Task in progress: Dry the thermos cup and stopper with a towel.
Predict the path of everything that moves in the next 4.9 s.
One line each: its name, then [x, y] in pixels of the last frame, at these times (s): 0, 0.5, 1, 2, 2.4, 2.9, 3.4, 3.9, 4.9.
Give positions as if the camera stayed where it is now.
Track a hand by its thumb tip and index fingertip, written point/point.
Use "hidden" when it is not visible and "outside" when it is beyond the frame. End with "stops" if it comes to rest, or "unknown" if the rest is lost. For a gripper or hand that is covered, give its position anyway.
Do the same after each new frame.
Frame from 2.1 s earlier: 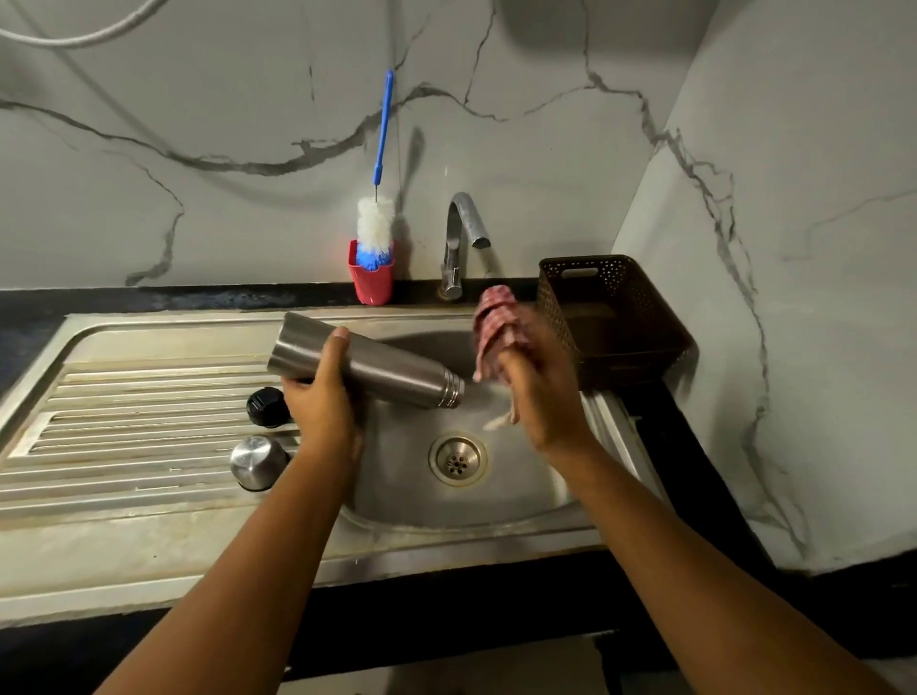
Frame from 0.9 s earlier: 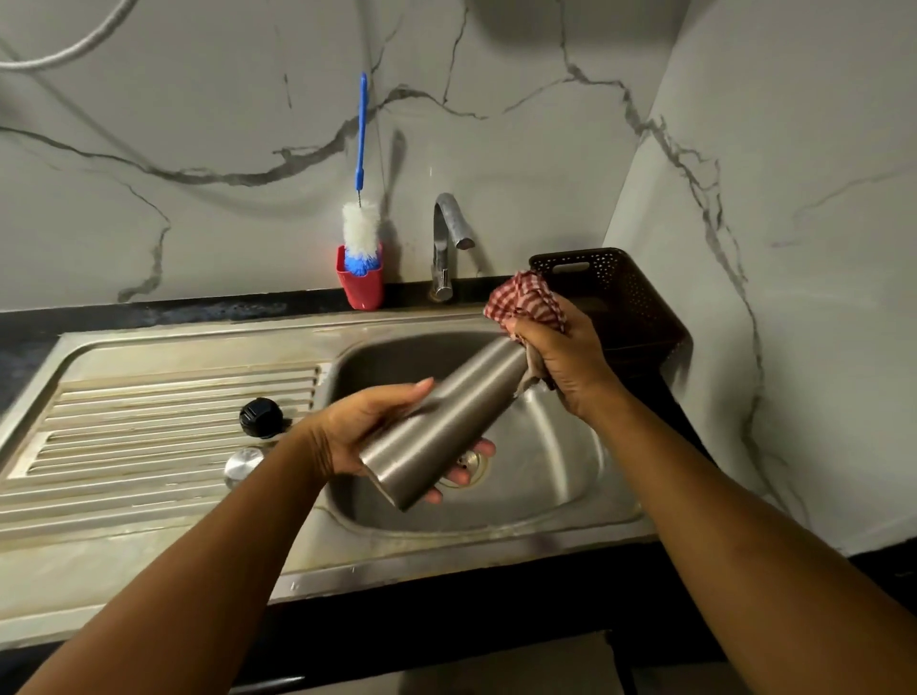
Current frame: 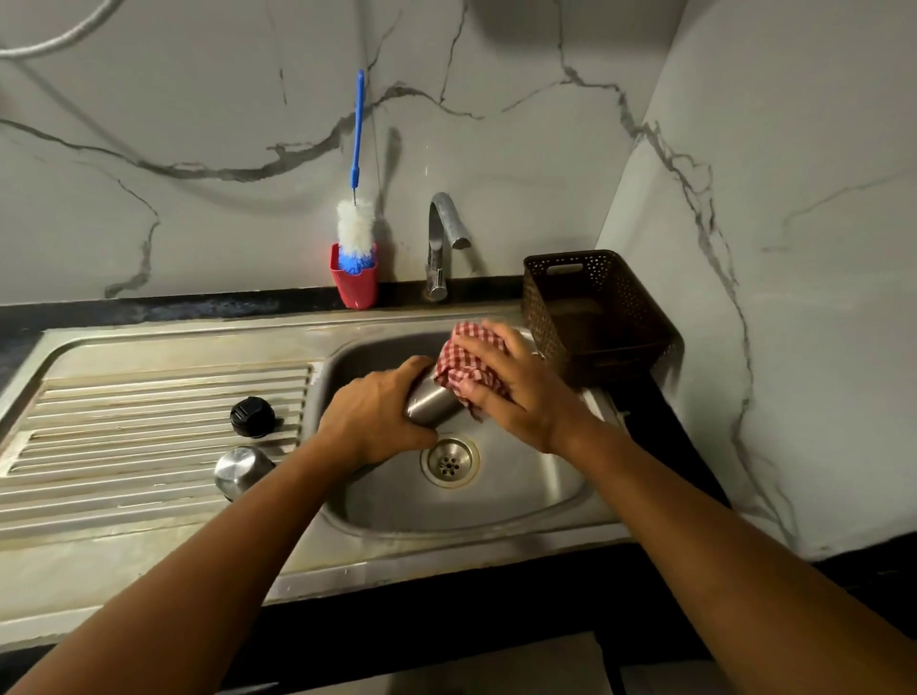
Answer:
stainless steel thermos bottle: [418, 407] [415, 408] [442, 413] [429, 400] [428, 392] [421, 397] [414, 388] [423, 386] [422, 386]
red and white checkered towel: [471, 358] [464, 372] [509, 400] [487, 395] [487, 314] [415, 376] [418, 393] [420, 383] [453, 374]
left hand: [439, 431]/[434, 359] [434, 434]/[432, 364] [451, 436]/[456, 369] [451, 430]/[422, 370] [403, 353]/[444, 377] [382, 340]/[451, 371] [394, 338]/[430, 373] [403, 339]/[445, 368] [396, 335]/[442, 360]
right hand: [461, 383]/[457, 336] [477, 370]/[462, 345] [478, 360]/[498, 401] [498, 347]/[470, 372] [512, 300]/[478, 291] [407, 394]/[403, 347] [421, 409]/[416, 352] [428, 403]/[416, 343] [441, 359]/[438, 343]

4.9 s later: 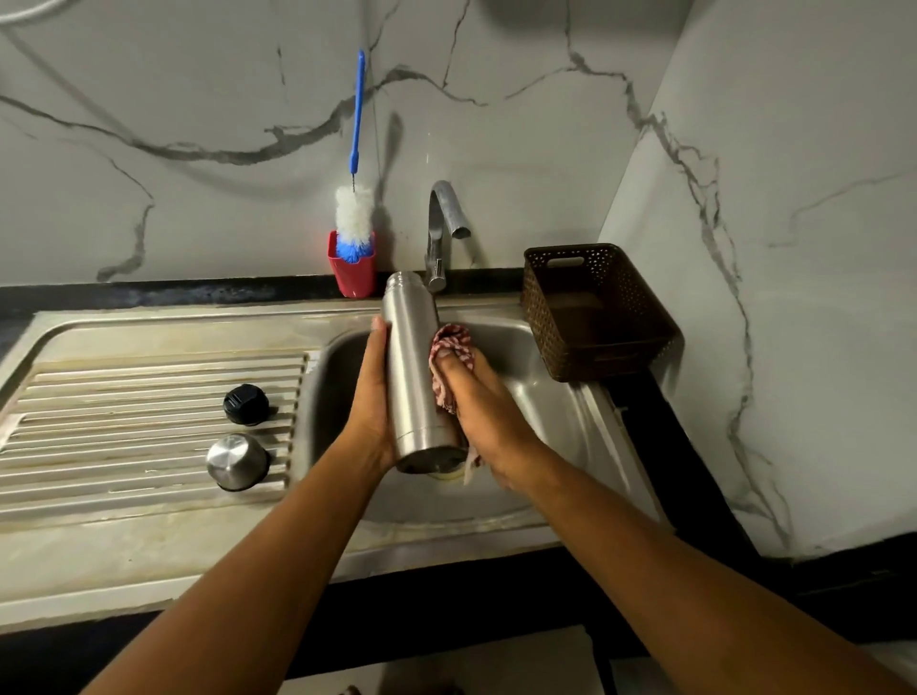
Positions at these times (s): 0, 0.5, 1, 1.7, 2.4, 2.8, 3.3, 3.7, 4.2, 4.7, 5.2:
stainless steel thermos bottle: [418, 375] [422, 387] [448, 410] [399, 325] [230, 273] [214, 312] [212, 318] stops
red and white checkered towel: [450, 364] [423, 383] [486, 318] [436, 425] [363, 387] [336, 384] [328, 384] [332, 397] [363, 334] [432, 391] [448, 381]
black thermos stopper: [246, 404] [246, 404] [246, 404] [246, 404] [246, 404] [246, 404] [246, 404] [246, 401] [313, 358] hidden hidden
left hand: [393, 324]/[439, 350] [390, 318]/[448, 353] [444, 329]/[485, 370] [387, 278]/[374, 278] [246, 259]/[209, 245] [234, 303]/[196, 277] [235, 335]/[186, 309] [264, 397]/[228, 399] [299, 323]/[320, 352] [413, 342]/[430, 365] [431, 349]/[460, 383]
right hand: [438, 349]/[435, 333] [421, 414]/[414, 351] [480, 279]/[436, 313] [446, 360]/[407, 382] [369, 353]/[353, 369] [345, 348]/[334, 364] [335, 349]/[326, 364] [339, 360]/[328, 375] [379, 311]/[368, 301] [442, 336]/[424, 352] [446, 410]/[442, 373]

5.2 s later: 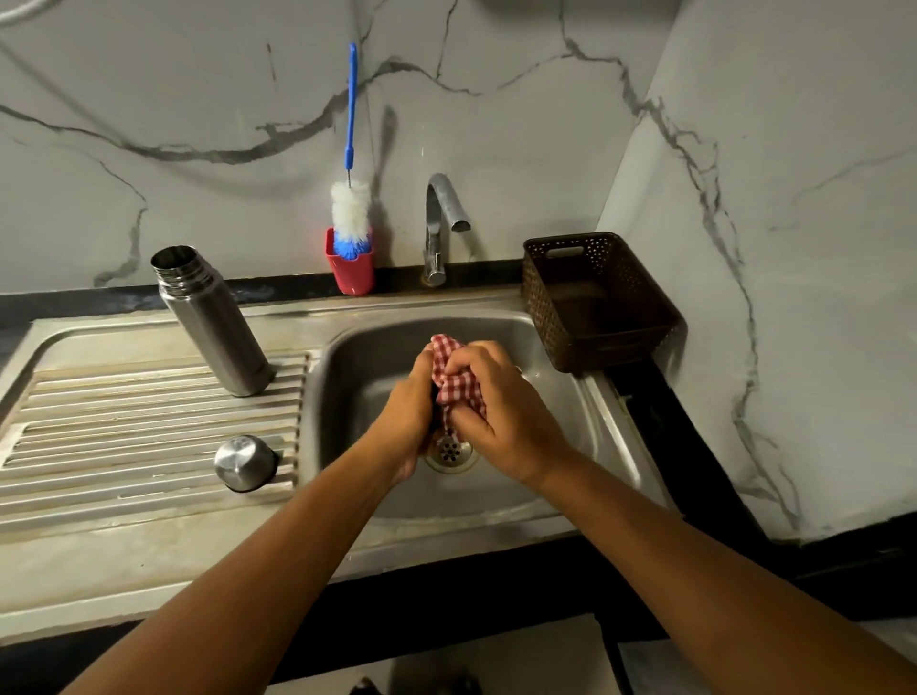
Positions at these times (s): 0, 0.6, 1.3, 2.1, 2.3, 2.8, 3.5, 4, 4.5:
red and white checkered towel: [454, 377] [443, 381] [445, 378] [468, 430] [492, 420] [436, 378] [433, 403] [445, 398] [474, 416]
left hand: [436, 345]/[465, 378] [409, 327]/[447, 375] [418, 334]/[463, 365] [454, 383]/[441, 357] [435, 388]/[412, 366] [432, 364]/[449, 367] [424, 365]/[450, 389] [426, 359]/[454, 376] [455, 364]/[451, 378]
right hand: [453, 406]/[448, 369] [439, 395]/[426, 364] [448, 390]/[437, 361] [469, 374]/[457, 379] [483, 375]/[473, 372] [440, 387]/[432, 338] [440, 390]/[409, 352] [447, 372]/[434, 357] [461, 357]/[447, 364]

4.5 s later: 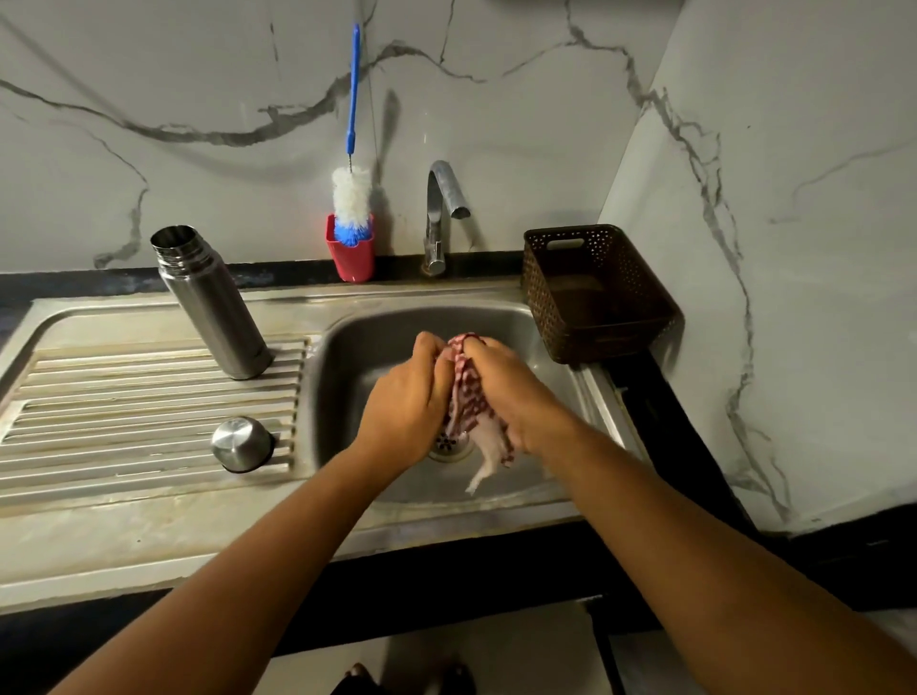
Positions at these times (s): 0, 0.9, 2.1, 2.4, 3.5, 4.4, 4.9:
red and white checkered towel: [468, 401] [490, 377] [431, 373] [419, 380] [379, 382] [405, 362] [577, 295]
black thermos stopper: hidden [442, 386] [404, 364] [376, 358] [235, 387] [243, 391] [243, 391]
left hand: [451, 349]/[446, 363] [421, 358]/[432, 386] [391, 346]/[430, 378] [375, 346]/[369, 371] [260, 405]/[229, 376] [381, 322]/[392, 342] [545, 267]/[553, 275]
right hand: [458, 342]/[444, 350] [475, 334]/[458, 360] [435, 333]/[409, 342] [399, 336]/[383, 356] [381, 339]/[356, 351] [399, 320]/[363, 314] [603, 228]/[603, 259]

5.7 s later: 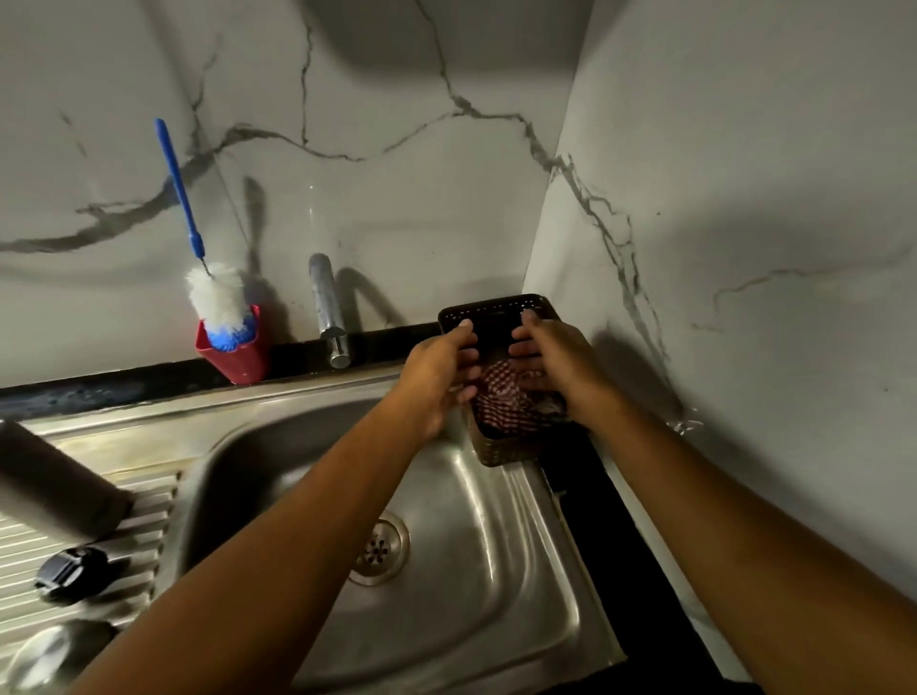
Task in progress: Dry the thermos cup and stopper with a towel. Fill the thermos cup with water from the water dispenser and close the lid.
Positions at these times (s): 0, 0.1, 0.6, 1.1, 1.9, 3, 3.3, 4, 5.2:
stainless steel thermos bottle: [43, 484] [43, 484] [43, 484] [50, 451] outside outside outside outside outside
left hand: [467, 324]/[479, 343] [425, 335]/[438, 349] outside outside unknown
right hand: [525, 311]/[510, 337] [483, 338]/[474, 359] [67, 455]/[88, 453] outside/[13, 399] unknown

